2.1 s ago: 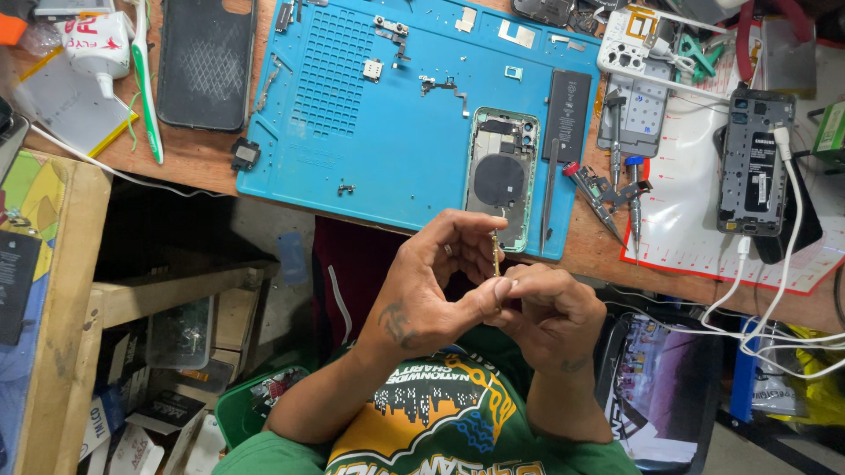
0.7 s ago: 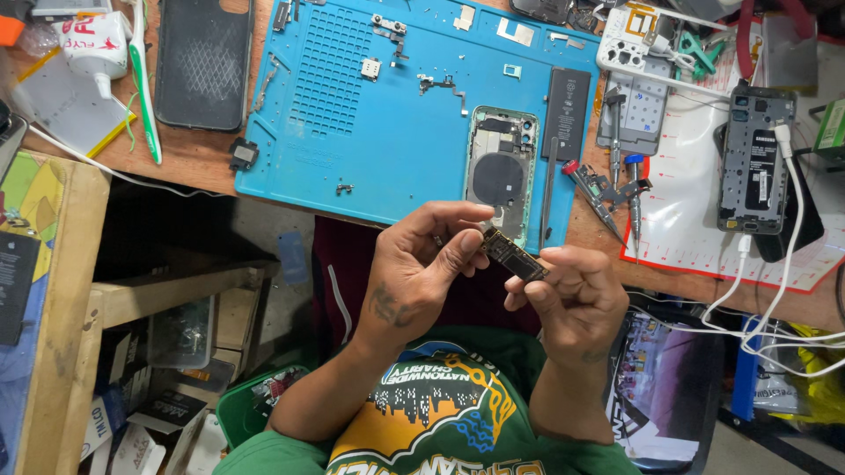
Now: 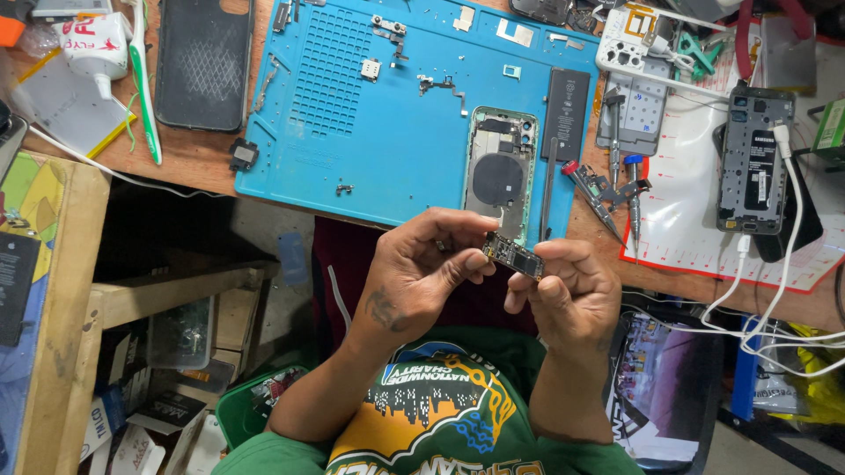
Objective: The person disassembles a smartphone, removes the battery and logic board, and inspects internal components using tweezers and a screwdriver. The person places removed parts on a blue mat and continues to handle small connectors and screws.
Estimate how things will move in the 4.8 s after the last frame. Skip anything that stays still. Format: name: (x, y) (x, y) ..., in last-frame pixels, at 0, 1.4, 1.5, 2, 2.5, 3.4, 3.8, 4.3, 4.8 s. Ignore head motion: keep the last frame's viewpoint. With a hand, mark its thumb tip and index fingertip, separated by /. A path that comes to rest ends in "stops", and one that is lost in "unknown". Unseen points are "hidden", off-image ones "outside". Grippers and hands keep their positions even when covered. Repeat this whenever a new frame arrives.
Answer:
small phone logic board: (512, 256) (513, 255) (513, 255) (512, 253) (512, 253) (513, 254) (506, 252) (495, 257) (498, 257)
left hand: (483, 257)/(491, 224) (477, 253)/(487, 223) (478, 253)/(487, 223) (476, 251)/(484, 222) (476, 252)/(484, 222) (476, 253)/(484, 224) (472, 249)/(481, 221) (472, 234)/(480, 205) (476, 237)/(494, 213)
right hand: (552, 282)/(544, 250) (546, 291)/(545, 252) (546, 291)/(546, 251) (544, 293)/(546, 251) (544, 291)/(546, 251) (544, 289)/(546, 249) (537, 290)/(540, 256) (510, 302)/(513, 273) (518, 302)/(516, 273)

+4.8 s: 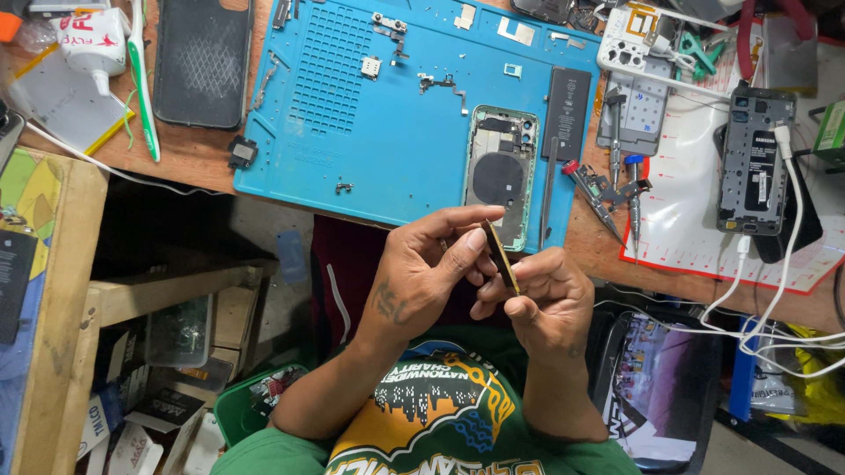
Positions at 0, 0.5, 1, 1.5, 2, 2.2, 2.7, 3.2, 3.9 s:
left hand: (478, 237)/(497, 213) (511, 289)/(503, 216) (511, 287)/(504, 215) (482, 246)/(501, 217) (479, 242)/(492, 219) (477, 240)/(490, 217) (475, 234)/(488, 217) (481, 234)/(490, 214) (481, 230)/(492, 216)
right hand: (520, 303)/(517, 274) (513, 310)/(520, 276) (508, 308)/(518, 276) (532, 305)/(521, 275) (539, 290)/(521, 267) (538, 286)/(519, 265) (552, 273)/(517, 265) (540, 275)/(503, 258) (540, 271)/(498, 256)

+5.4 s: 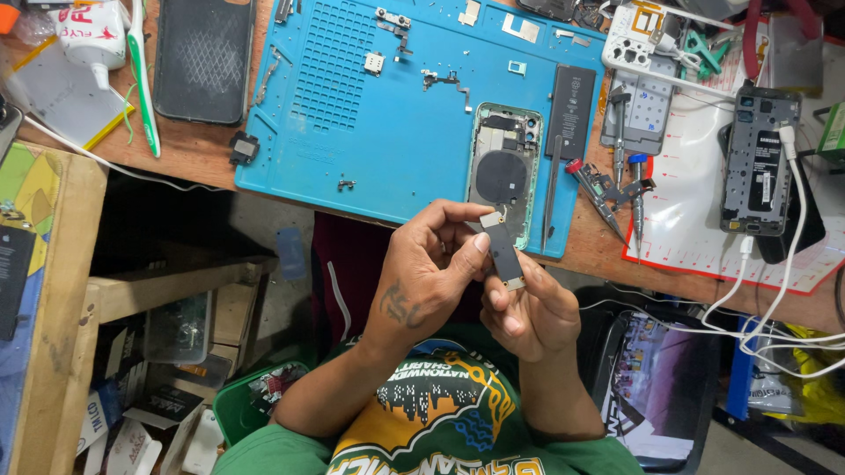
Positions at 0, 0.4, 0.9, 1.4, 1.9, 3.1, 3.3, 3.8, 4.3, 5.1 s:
small phone logic board: (503, 251) (502, 248) (502, 245) (504, 244) (501, 243) (494, 244) (495, 237) (491, 213) (483, 219) (418, 142)
left hand: (487, 240)/(491, 216) (487, 240)/(490, 215) (486, 238)/(489, 213) (488, 237)/(487, 211) (474, 222)/(487, 211) (485, 233)/(493, 201) (474, 225)/(484, 199) (478, 232)/(479, 194) (472, 245)/(453, 220) (374, 185)/(363, 178)
right hand: (535, 266)/(492, 260) (537, 263)/(502, 264) (540, 259)/(502, 264) (542, 258)/(502, 259) (539, 258)/(504, 261) (496, 275)/(515, 253) (509, 264)/(526, 242) (521, 229)/(533, 199) (516, 226)/(519, 191) (434, 126)/(434, 105)

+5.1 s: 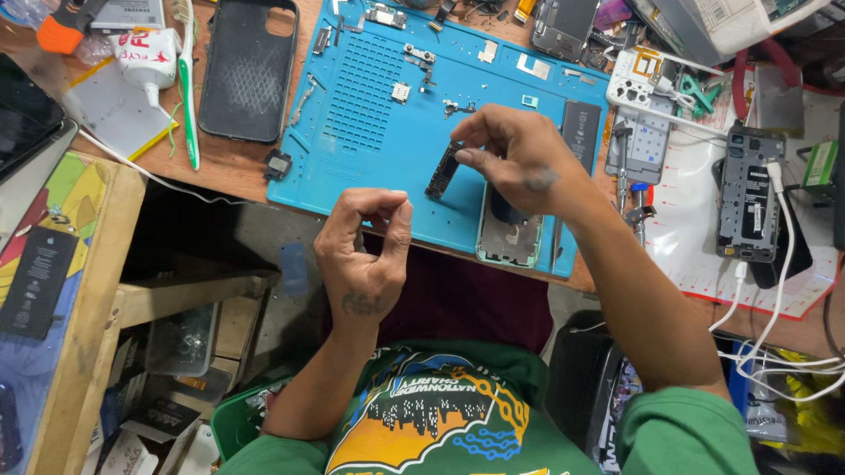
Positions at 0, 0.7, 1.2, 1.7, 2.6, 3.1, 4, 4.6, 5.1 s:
left hand: (408, 206)/(399, 200) (409, 176)/(412, 170) (422, 171)/(423, 165) (420, 170)/(423, 164) (420, 168)/(426, 165) (441, 168)/(422, 145) (444, 158)/(435, 114) (441, 158)/(431, 118) (441, 155)/(429, 117)
right hand: (459, 157)/(458, 139) (446, 158)/(449, 135) (446, 157)/(444, 140) (476, 146)/(464, 132) outside (580, 389)/(579, 360) (602, 304)/(598, 290) (605, 291)/(599, 280) (595, 319)/(588, 306)

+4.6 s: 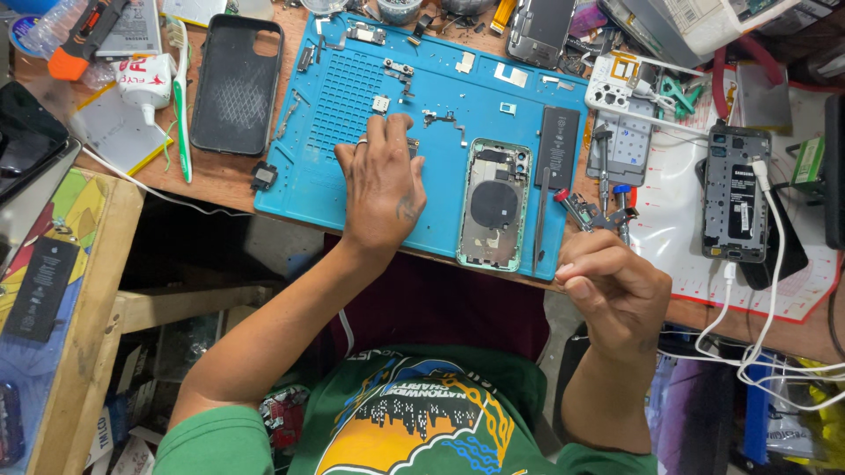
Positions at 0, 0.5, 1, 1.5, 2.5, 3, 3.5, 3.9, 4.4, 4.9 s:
left hand: (420, 161)/(409, 123) (420, 158)/(406, 122) (427, 169)/(408, 134) (433, 204)/(420, 165) (488, 247)/(483, 230) (490, 247)/(492, 230) (491, 242)/(494, 237) (492, 243)/(493, 239) (490, 244)/(492, 244) (493, 244)/(492, 248)
right hand: (572, 282)/(568, 272) (560, 309)/(555, 297) outside outside (539, 225)/(522, 200) (529, 235)/(527, 203) (525, 244)/(530, 217) (521, 250)/(529, 226) (505, 256)/(521, 236) (497, 259)/(521, 241)

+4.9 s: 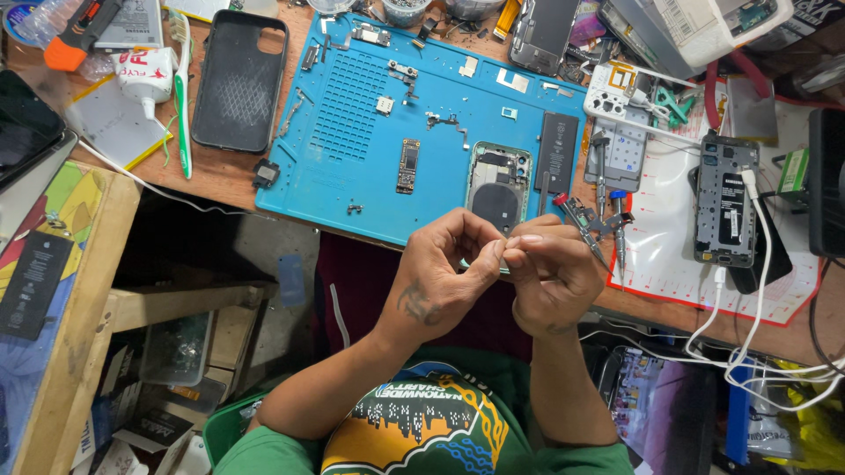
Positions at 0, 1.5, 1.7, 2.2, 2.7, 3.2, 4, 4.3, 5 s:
metal tweezers: (543, 201) (543, 201) (543, 201) (543, 201) (543, 201) (543, 201) (565, 212) (573, 211) (610, 190)
left hand: (503, 243)/(501, 248) (503, 243)/(497, 246) (499, 242)/(497, 245) (483, 229)/(483, 228) (418, 220)/(412, 214) (421, 214)/(415, 209) stops
right hand: (506, 259)/(530, 241) (497, 250)/(522, 248) (496, 251)/(521, 247) (532, 226)/(556, 214) (560, 245)/(572, 226) (568, 233)/(583, 224) (534, 239)/(542, 225) (545, 236)/(554, 222) (591, 211)/(600, 202)

